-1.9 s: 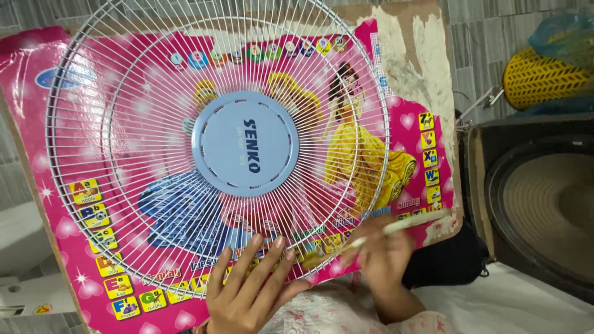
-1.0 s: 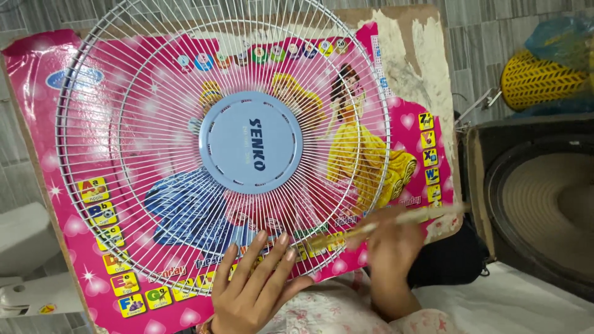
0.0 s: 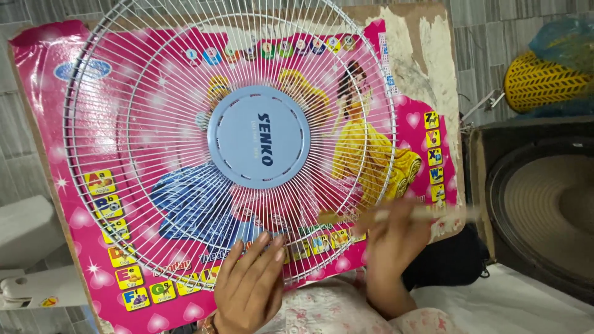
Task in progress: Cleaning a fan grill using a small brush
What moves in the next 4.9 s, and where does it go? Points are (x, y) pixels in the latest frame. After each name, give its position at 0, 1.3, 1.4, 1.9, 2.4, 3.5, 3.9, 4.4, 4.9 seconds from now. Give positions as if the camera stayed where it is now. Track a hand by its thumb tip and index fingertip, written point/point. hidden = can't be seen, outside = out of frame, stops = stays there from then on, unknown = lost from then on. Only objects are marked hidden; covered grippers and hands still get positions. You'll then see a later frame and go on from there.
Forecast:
wire fan grill with blue hub: (258, 136) (253, 140) (254, 139) (252, 136) (250, 137) (251, 136) (251, 137) (251, 138) (243, 138)
small white-handled brush: (399, 215) (394, 254) (395, 261) (400, 250) (409, 242) (360, 261) (388, 228) (367, 262) (402, 235)
left hand: (282, 269)/(281, 252) (278, 273)/(280, 253) (278, 273)/(280, 252) (277, 272)/(280, 250) (276, 271)/(279, 252) (278, 271)/(279, 249) (278, 273)/(280, 250) (313, 278)/(288, 239) (290, 286)/(274, 239)
right hand: (391, 212)/(382, 220) (389, 252)/(387, 251) (383, 264)/(382, 262) (386, 255)/(391, 244) (417, 238)/(409, 239) (363, 251)/(362, 249) (388, 223)/(379, 224) (363, 246)/(366, 245) (388, 235)/(400, 236)

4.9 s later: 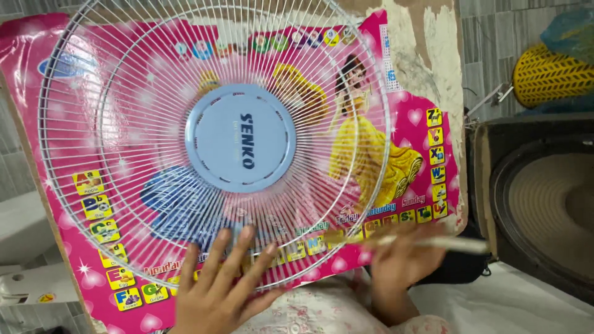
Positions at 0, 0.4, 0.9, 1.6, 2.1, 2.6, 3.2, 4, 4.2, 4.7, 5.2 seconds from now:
wire fan grill with blue hub: (239, 138) (215, 142) (217, 143) (212, 144) (218, 143) (217, 138) stops
small white-handled brush: (405, 241) (407, 233) (378, 247) (368, 241) (363, 248) (414, 200) (404, 199) (385, 220) (370, 233) (400, 197) (379, 202)
left hand: (287, 292)/(270, 245) (271, 299)/(244, 246) (303, 278)/(275, 240) (303, 277)/(278, 242) (305, 278)/(281, 244) (305, 275)/(281, 242) (305, 274)/(281, 242) (307, 272)/(275, 240) (308, 271)/(275, 240) stops
right hand: (390, 241)/(402, 242) (420, 231)/(405, 226) (366, 243)/(367, 242) (388, 225)/(373, 228) (372, 235)/(360, 239) (414, 198)/(400, 206) (403, 201)/(388, 207) (376, 208)/(367, 217) (368, 222)/(355, 228) (401, 188)/(377, 207) (372, 205)/(370, 207)

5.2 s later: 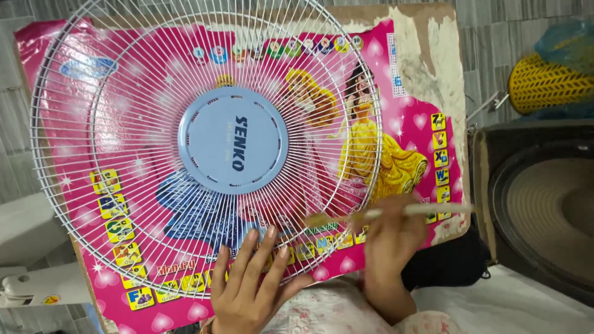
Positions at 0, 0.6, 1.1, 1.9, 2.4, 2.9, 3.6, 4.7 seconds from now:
small white-handled brush: (390, 212) (417, 208) (383, 241) (373, 252) (404, 227) (413, 213) (514, 270) hidden
left hand: (314, 274)/(286, 245) (316, 276)/(288, 245) (316, 279)/(288, 247) (314, 277)/(287, 246) (312, 278)/(286, 246) (312, 277)/(286, 245) (314, 286)/(295, 258) (394, 333)/(419, 294)
right hand: (383, 215)/(381, 217) (418, 205)/(399, 215) (391, 225)/(389, 227) (382, 239)/(381, 241) (393, 227)/(396, 229) (411, 213)/(406, 216) (549, 260)/(524, 261) unknown

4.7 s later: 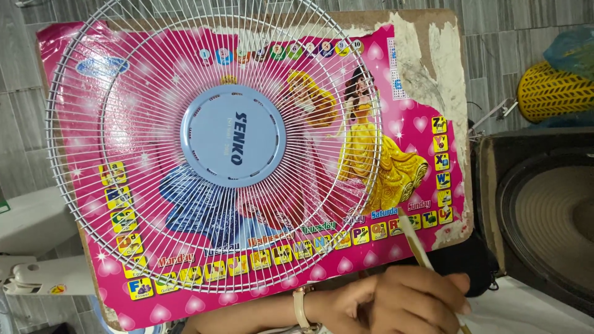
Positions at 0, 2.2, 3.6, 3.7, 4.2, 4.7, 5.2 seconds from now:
wire fan grill with blue hub: (233, 135) (233, 135) (260, 145) stops
small white-handled brush: hidden (489, 240) (386, 249) (417, 229) (368, 252) (369, 244) (406, 229)
left hand: (388, 331)/(413, 293) (239, 310)/(233, 291) (312, 281)/(296, 246) (313, 281)/(295, 246) (311, 277)/(293, 245) stops

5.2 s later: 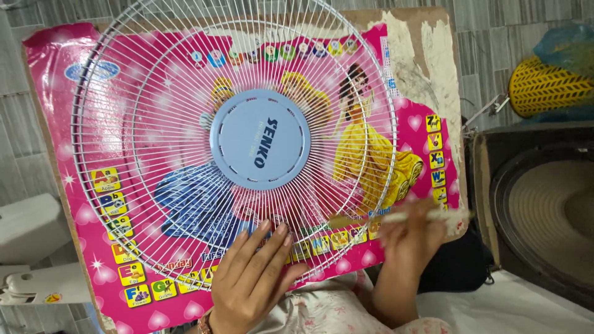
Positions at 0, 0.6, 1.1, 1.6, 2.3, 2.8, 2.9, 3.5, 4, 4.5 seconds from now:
wire fan grill with blue hub: (260, 139) (255, 137) (354, 165) (370, 157) (293, 117) (275, 123) (271, 124) (271, 127) (272, 128) (266, 120)
small white-handled brush: (399, 217) (392, 215) (407, 255) (417, 281) (421, 215) (430, 211) (401, 228) (464, 206) (415, 181) (403, 189)
left hand: (307, 265)/(289, 238) (284, 258)/(286, 238) (355, 267)/(356, 245) (360, 240)/(363, 223) (312, 226)/(314, 214) (310, 243)/(309, 227) (310, 245)/(310, 226) (310, 252)/(310, 231) (331, 246)/(321, 214) (328, 242)/(321, 215)
right hand: (411, 213)/(403, 217) (408, 205)/(420, 204) unknown

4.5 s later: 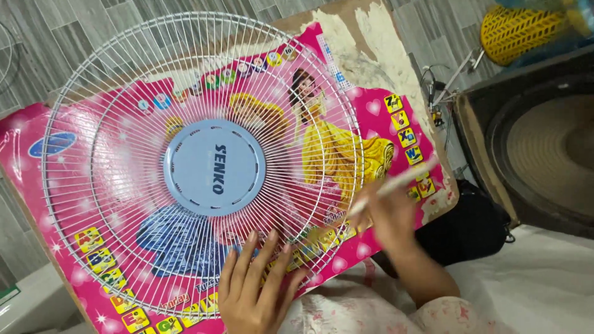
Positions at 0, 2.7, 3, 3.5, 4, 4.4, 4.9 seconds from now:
wire fan grill with blue hub: (213, 167) (220, 190) (223, 188) (224, 181) (216, 187) stops
small white-handled brush: (371, 198) hidden (422, 203) (409, 215) (384, 234) (403, 216) (395, 215)
left hand: (306, 271)/(288, 247) (303, 290)/(289, 268) (303, 286)/(289, 266) (301, 284)/(291, 264) (291, 291)/(288, 265) (288, 290)/(286, 263) (284, 293)/(282, 268)

